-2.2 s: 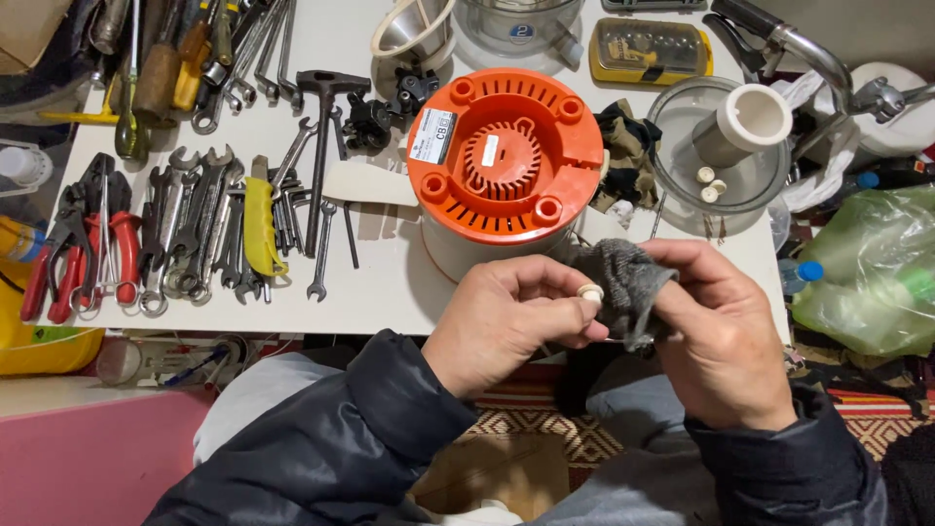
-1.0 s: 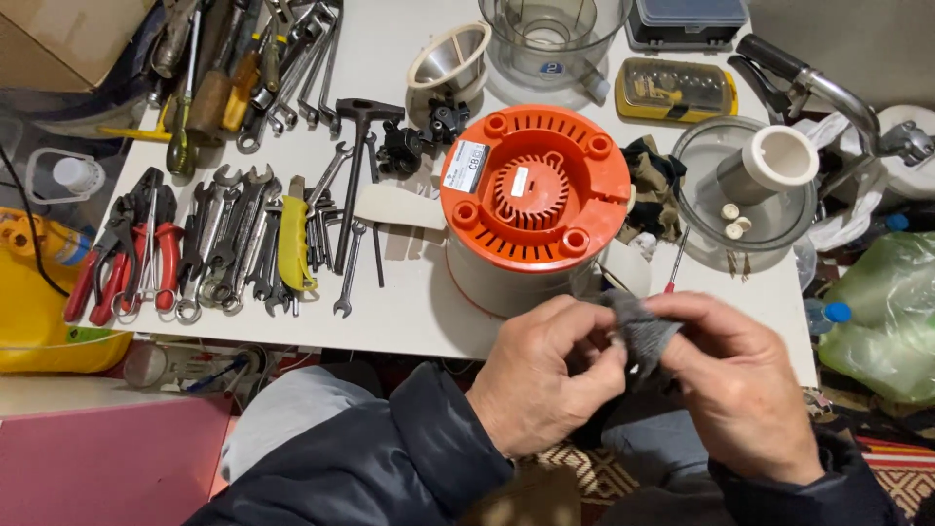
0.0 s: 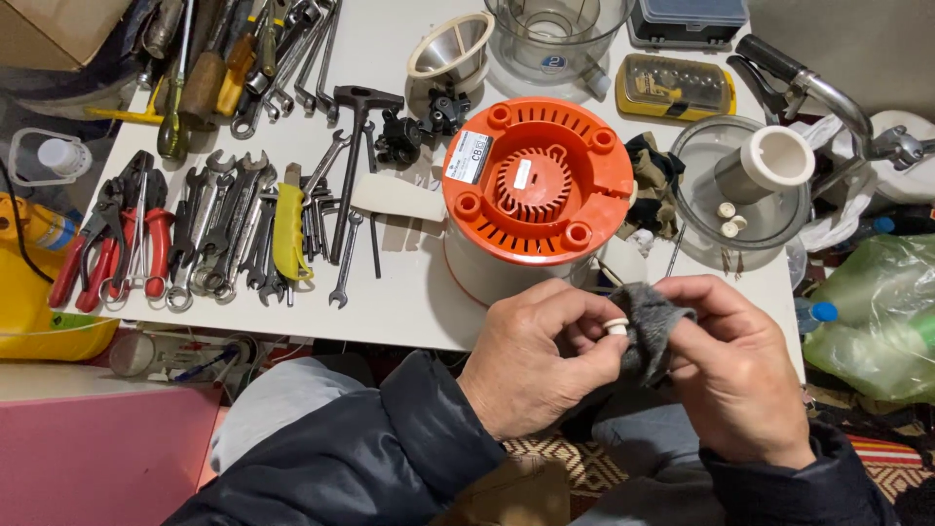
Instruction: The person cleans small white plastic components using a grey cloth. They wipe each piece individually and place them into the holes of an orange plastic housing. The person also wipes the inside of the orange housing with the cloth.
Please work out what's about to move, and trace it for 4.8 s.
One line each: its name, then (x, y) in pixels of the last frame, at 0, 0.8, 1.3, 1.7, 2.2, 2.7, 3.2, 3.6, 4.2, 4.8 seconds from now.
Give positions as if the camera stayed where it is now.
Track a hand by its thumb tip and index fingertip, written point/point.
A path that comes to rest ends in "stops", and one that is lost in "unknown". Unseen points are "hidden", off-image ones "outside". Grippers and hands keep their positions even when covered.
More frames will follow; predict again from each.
grey cloth: (649, 327) (636, 315) (625, 307) (625, 308) (621, 314) (608, 315) (576, 297) (582, 282) (570, 287) (602, 322)
small white plastic foot: (617, 327) (463, 199) (453, 173) (474, 194) stops
left hand: (616, 341)/(619, 322) (475, 209)/(480, 215) (461, 185)/(462, 173) (475, 207)/(472, 192) (468, 203)/(470, 191) (478, 203)/(474, 181) (471, 184)/(474, 178) (473, 190)/(477, 172) (466, 188)/(468, 161) (457, 165)/(462, 153)
right hand: (656, 317)/(654, 292) (704, 303)/(701, 274) (691, 300)/(693, 271) (688, 306)/(689, 277) (687, 307)/(682, 279) (676, 303)/(674, 275) (634, 275)/(629, 199) (633, 267)/(622, 203) (630, 265)/(623, 200) (666, 305)/(650, 258)

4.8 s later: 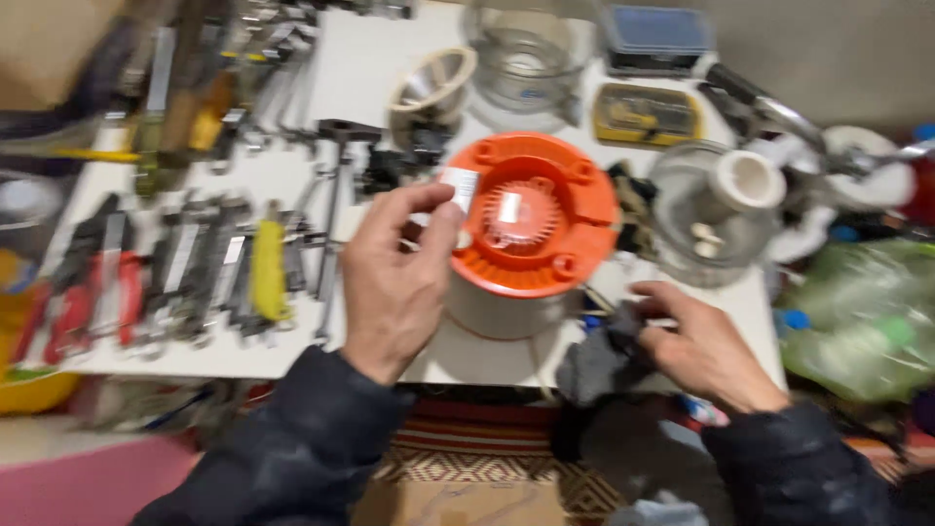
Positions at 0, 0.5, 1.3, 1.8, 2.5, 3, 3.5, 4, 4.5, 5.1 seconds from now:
grey cloth: (602, 362) (628, 351) (628, 351) (628, 351) (628, 351) (628, 351) (628, 351) (636, 346) (675, 334) (651, 330)
small white plastic foot: (706, 248) (706, 248) (710, 244) (708, 240) (676, 246) (652, 298) (619, 337) (614, 344) (616, 348) (628, 357)
left hand: (451, 212)/(454, 198) (584, 303)/(571, 276) (578, 289)/(577, 275) (578, 291)/(578, 276) (580, 294)/(580, 276) (632, 349)/(629, 306) (618, 336)/(620, 330) (617, 347)/(625, 331) (616, 347)/(617, 338) (622, 353)/(619, 333)
right hand: (658, 332)/(638, 285) (707, 254)/(716, 244) (714, 255)/(708, 245) (707, 243)/(713, 238) (675, 257)/(674, 234) (660, 308)/(664, 293) (638, 342)/(631, 333) (601, 390)/(616, 349) (715, 358)/(713, 341) (679, 319)/(684, 308)

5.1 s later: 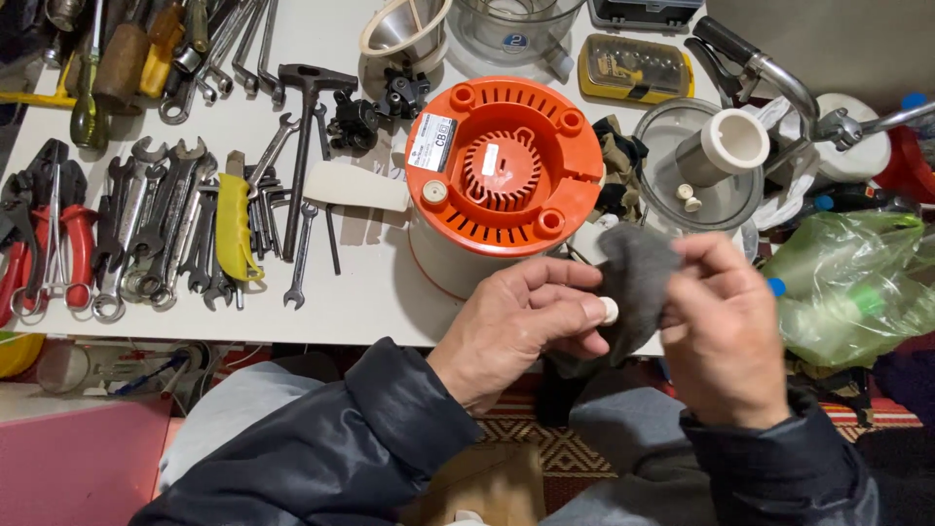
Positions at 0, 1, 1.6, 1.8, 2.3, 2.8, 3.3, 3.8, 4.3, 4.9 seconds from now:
grey cloth: (631, 285) (608, 317) (619, 321) (608, 324) (622, 306) (595, 312) (606, 311) (606, 312) (607, 326) (605, 310)
small white plastic foot: (606, 310) hidden (581, 310) (581, 311) (581, 313) (582, 309) (583, 304) stops
left hand: (600, 309)/(598, 289) (584, 317)/(589, 297) (580, 316)/(587, 296) (579, 316)/(575, 293) (585, 329)/(589, 305) (570, 316)/(585, 292) (585, 313)/(592, 290) (584, 312)/(586, 288) (585, 316)/(587, 299) (586, 308)/(590, 311)
right hand: (660, 275)/(665, 263) (627, 330)/(616, 298) (634, 312)/(618, 281) (612, 326)/(604, 299) (635, 290)/(625, 275) (602, 313)/(601, 288) (618, 311)/(603, 285) (618, 294)/(605, 286) (618, 290)/(604, 283) (610, 320)/(608, 284)

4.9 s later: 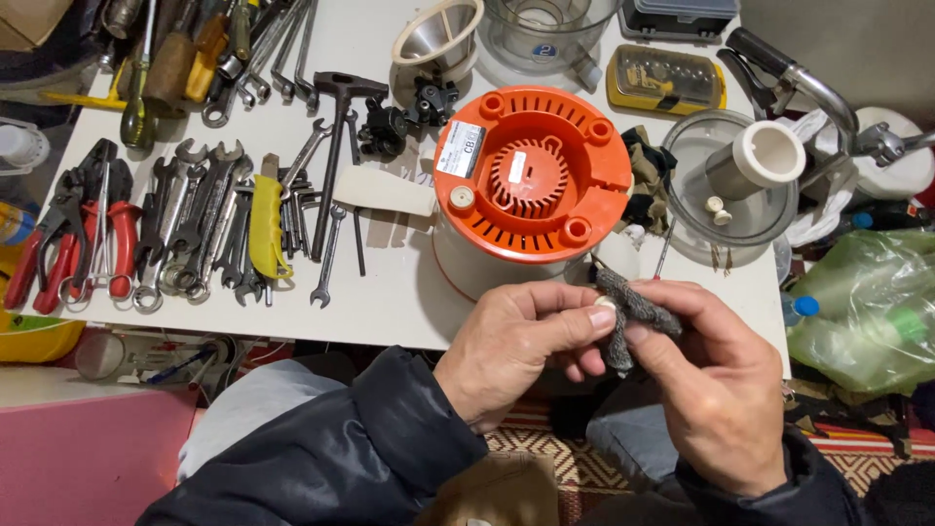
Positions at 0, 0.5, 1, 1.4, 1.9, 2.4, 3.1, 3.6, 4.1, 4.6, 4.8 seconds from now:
grey cloth: (630, 319) (635, 329) (618, 329) (632, 304) (635, 286) (599, 318) (618, 324) (616, 323) (623, 316) (599, 332) (597, 331)
small white plastic foot: (605, 305) (605, 339) (605, 329) (604, 320) (600, 309) hidden hidden hidden (590, 231) stops
left hand: (610, 317)/(613, 319) (612, 349)/(603, 368) (603, 335)/(596, 351) (599, 316)/(601, 342) (591, 298)/(608, 333) (581, 313)/(583, 351) (603, 327)/(592, 346) (589, 322)/(563, 353) (583, 221)/(589, 224) (572, 216)/(569, 230) (576, 216)/(578, 213)
right hand: (634, 330)/(633, 294) (626, 319)/(631, 291) (638, 336)/(616, 291) (655, 284)/(657, 296) (661, 294)/(636, 268) (624, 333)/(604, 296) (639, 337)/(624, 299) (639, 337)/(616, 302) (644, 321)/(622, 283) (612, 319)/(615, 226) (608, 318)/(614, 223)

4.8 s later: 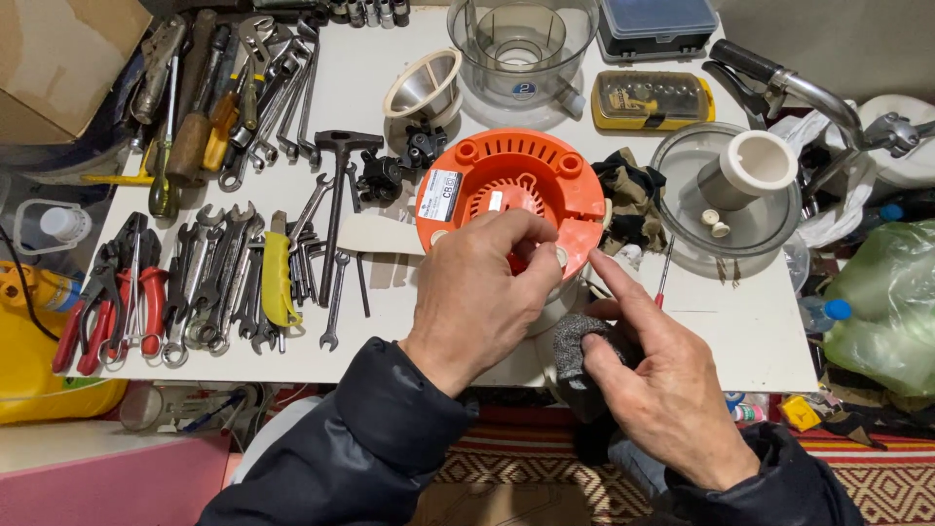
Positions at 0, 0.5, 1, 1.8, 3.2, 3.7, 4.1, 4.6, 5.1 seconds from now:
grey cloth: (583, 358) (581, 363) (577, 358) (581, 350) (706, 291) stops
small white plastic foot: (560, 256) hidden hidden hidden (473, 362) stops
orange and white appliance housing: (510, 216) (510, 216) (510, 216) (510, 216) (501, 221) (497, 226) (483, 230) (484, 257) (478, 288)
left hand: (545, 250)/(550, 246) (554, 258)/(556, 258) (562, 256)/(553, 267) (554, 247)/(552, 255) (469, 251)/(438, 219) (461, 261)/(439, 218) (426, 259)/(418, 210) (418, 270)/(414, 211) (398, 293)/(426, 224)
right hand: (592, 345)/(589, 251) (586, 345)/(597, 243) (580, 341)/(596, 244) (579, 328)/(595, 239) (627, 312)/(607, 256) (612, 321)/(602, 268) (590, 347)/(601, 303) (564, 387)/(579, 340) (536, 417)/(561, 384)

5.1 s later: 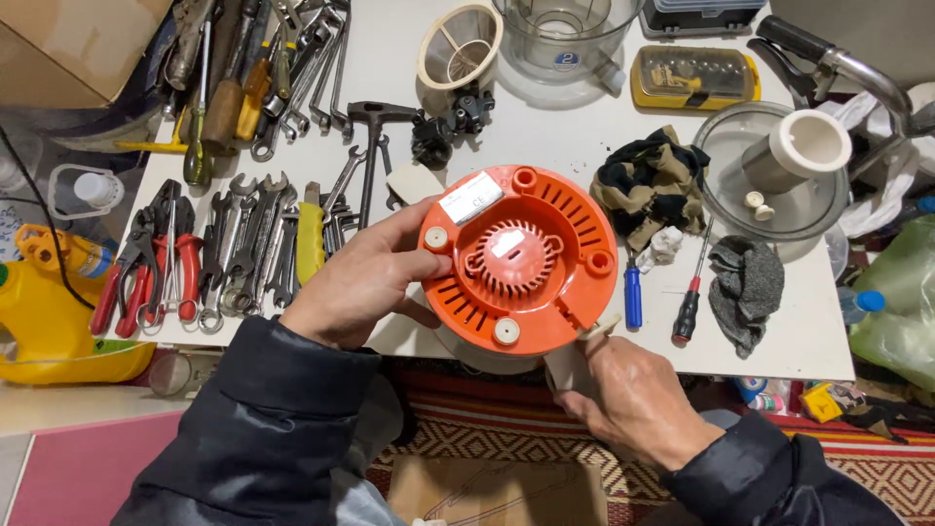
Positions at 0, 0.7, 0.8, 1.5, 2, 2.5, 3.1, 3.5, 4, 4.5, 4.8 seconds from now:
orange and white appliance housing: (517, 267) (516, 270) (516, 268) (535, 271) (541, 276) (540, 278) (534, 278) stops
black plastic parts: (451, 127) (451, 127) (451, 127) (451, 127) (443, 123) (463, 102) (431, 100) stops
left hand: (443, 268)/(469, 199) (436, 269)/(468, 206) (435, 269)/(467, 201) (450, 281)/(475, 207) (416, 175)/(425, 141) (436, 161)/(472, 132) (451, 129)/(446, 141) (438, 181)/(444, 184) (491, 246)/(436, 207) (491, 248)/(461, 208) (492, 246)/(458, 200)
right hand: (565, 399)/(593, 368) (614, 363)/(621, 370) (635, 315)/(634, 296) (602, 283)/(616, 224) (596, 293)/(618, 225) (594, 285)/(629, 221) (588, 292)/(618, 222) (589, 284)/(616, 219) (685, 239)/(670, 207) (762, 218)/(777, 210) (755, 218)/(763, 210)

